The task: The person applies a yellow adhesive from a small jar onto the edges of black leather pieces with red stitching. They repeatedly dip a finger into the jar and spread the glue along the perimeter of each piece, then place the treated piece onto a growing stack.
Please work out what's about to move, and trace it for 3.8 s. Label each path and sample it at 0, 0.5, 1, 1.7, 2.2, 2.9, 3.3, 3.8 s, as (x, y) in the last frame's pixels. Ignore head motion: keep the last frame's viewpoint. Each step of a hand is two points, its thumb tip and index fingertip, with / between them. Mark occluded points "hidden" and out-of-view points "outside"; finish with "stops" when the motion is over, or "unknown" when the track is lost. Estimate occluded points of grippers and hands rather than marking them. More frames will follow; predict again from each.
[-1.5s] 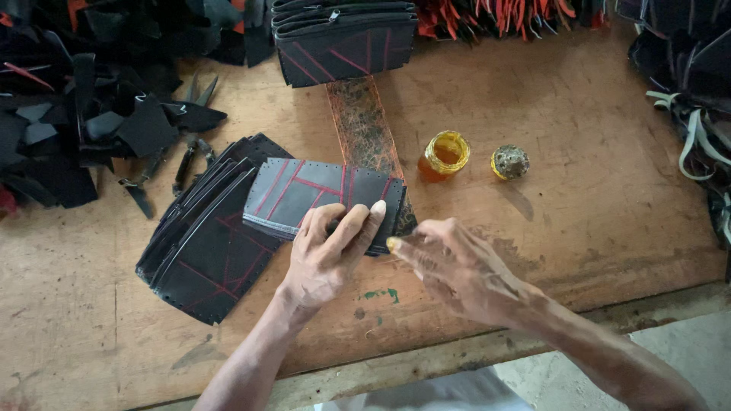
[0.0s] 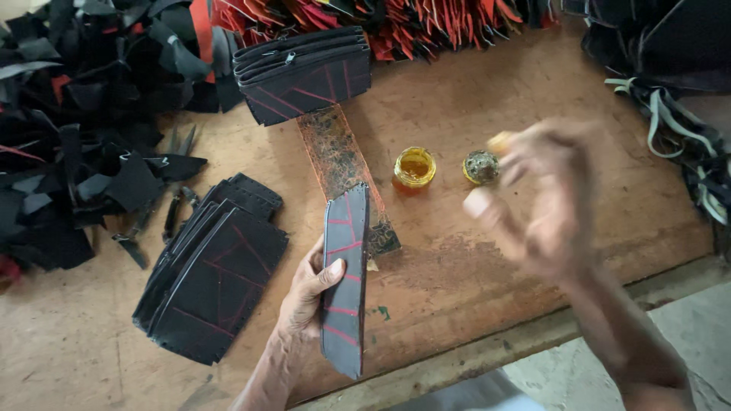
black leather wallet piece with red stitching: (345, 279) (340, 286) (328, 265) (319, 257) (334, 268) (350, 260) (346, 262) (343, 272)
left hand: (344, 266)/(349, 224) (339, 272)/(347, 229) (327, 252)/(336, 225) (313, 245)/(322, 227) (326, 260)/(337, 221) (346, 261)/(338, 219) (342, 257)/(345, 218) (336, 271)/(346, 226)
right hand: (466, 204)/(489, 150) (401, 285)/(376, 187) (385, 348)/(343, 308) (382, 320)/(351, 324) (417, 184)/(397, 142) (445, 199)/(419, 163) (473, 185)/(472, 149) (410, 282)/(387, 175)

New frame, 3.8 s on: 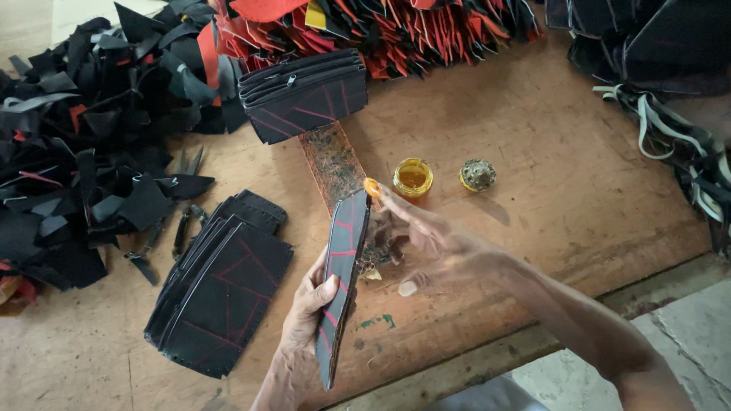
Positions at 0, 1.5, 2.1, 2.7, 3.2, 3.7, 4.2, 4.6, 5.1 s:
black leather wallet piece with red stitching: (343, 283) (323, 260) (334, 266) (351, 289) (348, 285) (347, 284) (348, 278) (341, 272) (333, 267)
left hand: (335, 282)/(345, 238) (318, 260)/(322, 230) (329, 267)/(330, 228) (347, 288)/(337, 227) (348, 288)/(329, 221) (350, 289)/(327, 220) (350, 283)/(322, 217) (343, 276)/(314, 215) (335, 272)/(303, 214)
right hand: (406, 290)/(381, 188) (378, 303)/(343, 287) (398, 277)/(355, 253) (413, 242)/(398, 197) (426, 248)/(405, 210) (425, 270)/(397, 217) (430, 281)/(398, 231) (442, 316)/(391, 313) (434, 314)/(384, 312)

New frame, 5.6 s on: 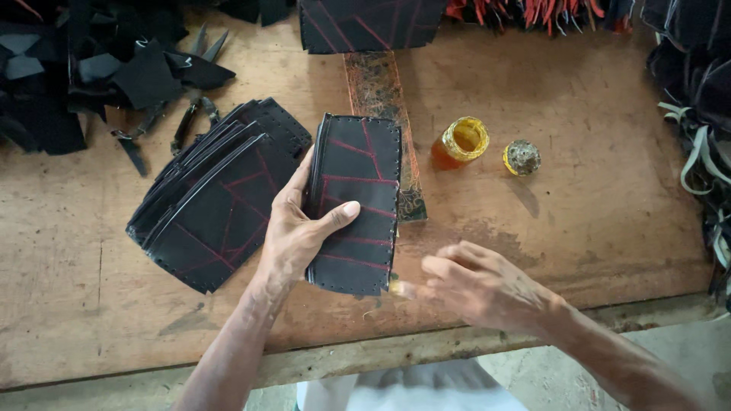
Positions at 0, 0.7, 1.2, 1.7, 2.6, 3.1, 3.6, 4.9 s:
black leather wallet piece with red stitching: (354, 204) (347, 204) (312, 159) (331, 228) (369, 254) (366, 252) (363, 241) (343, 215)
left hand: (361, 207)/(329, 139) (354, 205)/(320, 143) (315, 193)/(309, 162) (336, 237)/(334, 219) (374, 276)/(367, 254) (373, 272)/(365, 252) (367, 257)/(361, 239) (350, 238)/(342, 217)
right hand: (437, 282)/(400, 279) (437, 302)/(403, 293) (490, 195)/(488, 152) (491, 187)/(483, 148) (448, 273)/(447, 179) (442, 265)/(451, 167) (439, 337)/(425, 301) (427, 302)/(401, 285)

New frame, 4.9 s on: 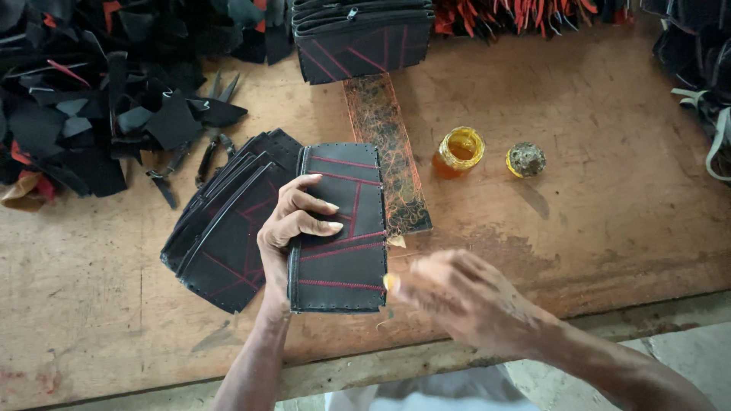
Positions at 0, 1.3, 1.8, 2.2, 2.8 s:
black leather wallet piece with red stitching: (338, 227) (325, 232) (319, 195) (321, 199) (302, 208)
left hand: (346, 248)/(336, 229) (324, 236)/(322, 222) (332, 234)/(317, 190) (338, 228)/(328, 198) (345, 235)/(322, 198)
right hand: (433, 307)/(399, 290) (419, 300)/(408, 271) (485, 192)/(483, 152) (474, 169)/(496, 132) (421, 292)/(421, 188)

